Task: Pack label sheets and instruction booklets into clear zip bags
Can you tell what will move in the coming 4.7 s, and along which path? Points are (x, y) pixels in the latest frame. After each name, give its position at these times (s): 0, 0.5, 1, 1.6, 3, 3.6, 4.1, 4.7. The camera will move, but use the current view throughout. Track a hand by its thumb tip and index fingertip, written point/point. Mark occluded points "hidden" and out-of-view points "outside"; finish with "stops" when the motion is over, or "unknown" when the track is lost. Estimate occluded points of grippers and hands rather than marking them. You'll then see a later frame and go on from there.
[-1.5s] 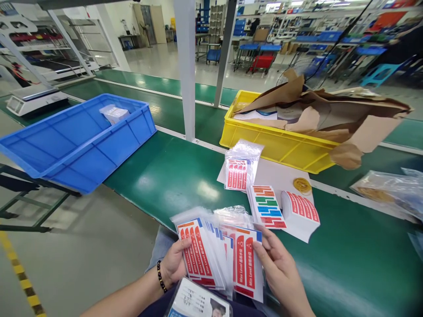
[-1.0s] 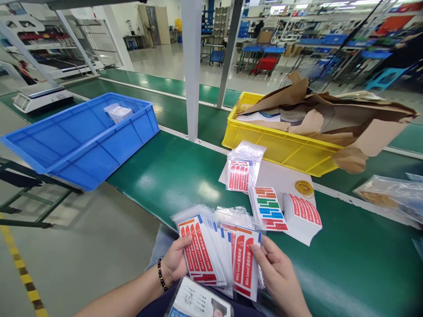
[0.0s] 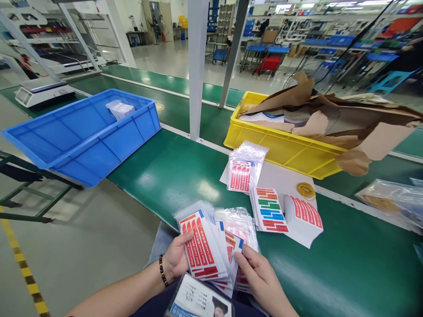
left hand: (194, 233)/(207, 232) (196, 234)/(208, 232) (196, 236)/(204, 231) (195, 234)/(203, 230) (195, 234)/(203, 227) (196, 233)/(205, 227) (198, 233)/(206, 227) (197, 231)/(205, 223)
right hand: (238, 252)/(229, 244) (246, 245)/(240, 230) (255, 239)/(257, 223) (251, 240)/(255, 222) (237, 250)/(232, 252) (239, 245)/(232, 231) (234, 248)/(226, 235) (236, 249)/(227, 241)

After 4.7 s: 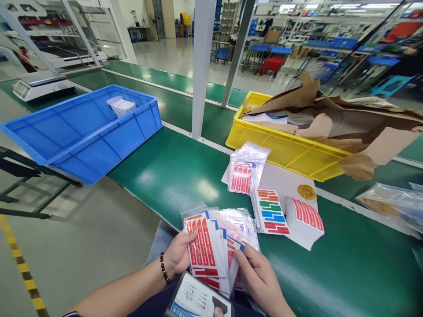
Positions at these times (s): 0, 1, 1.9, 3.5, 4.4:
stack of bagged label sheets: (211, 249) (210, 250) (223, 251) (227, 217) (244, 176)
left hand: (198, 232)/(206, 223) (199, 235)/(207, 225) (204, 250)/(200, 223) (225, 203)/(218, 190) (246, 184)/(247, 173)
right hand: (238, 251)/(229, 242) (240, 251)/(240, 229) (253, 246)/(250, 232) (227, 248)/(254, 209) (250, 191)/(254, 177)

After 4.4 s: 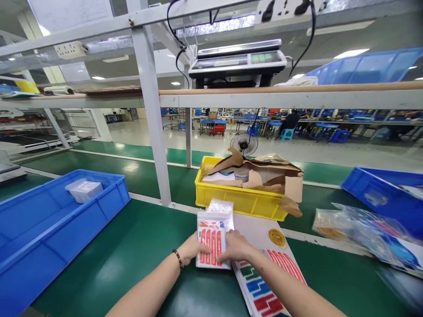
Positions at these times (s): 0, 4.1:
stack of bagged label sheets: (211, 241) (228, 207)
left hand: (214, 252)/(214, 236) (225, 207)/(217, 196)
right hand: (221, 260)/(221, 239) (229, 227)/(228, 215)

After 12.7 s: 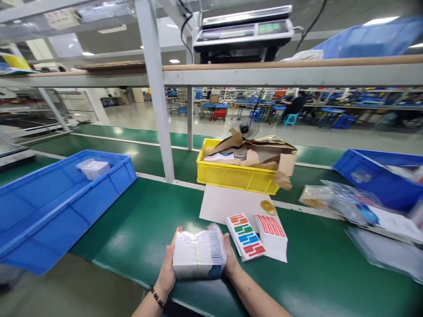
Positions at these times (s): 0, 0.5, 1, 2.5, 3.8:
yellow rubber band: hidden (276, 210) (275, 210) (218, 277) (197, 281)
left hand: (169, 246)/(179, 232) (158, 270)/(164, 249) unknown
right hand: (227, 233)/(209, 229) (277, 206)/(276, 207) (276, 210)/(278, 210) (225, 272)/(219, 271) (223, 279)/(239, 295)

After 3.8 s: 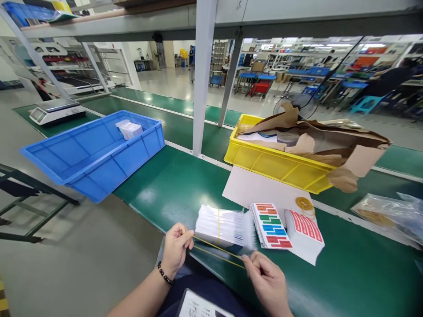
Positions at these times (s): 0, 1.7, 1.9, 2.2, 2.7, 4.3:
stack of bagged label sheets: (223, 226) (219, 224) (218, 223) (222, 221) (226, 226) (155, 146)
yellow rubber band: (219, 224) (212, 225) (227, 227) (228, 221) hidden (156, 150)
yellow rubber band: (218, 252) hidden hidden hidden hidden (158, 140)
left hand: (192, 230)/(184, 237) (193, 213)/(202, 204) unknown
right hand: (244, 260)/(260, 279) (236, 246)/(229, 204) (231, 241)/(217, 195) (229, 239)/(227, 192) (254, 207)/(243, 200) (159, 155)/(164, 144)

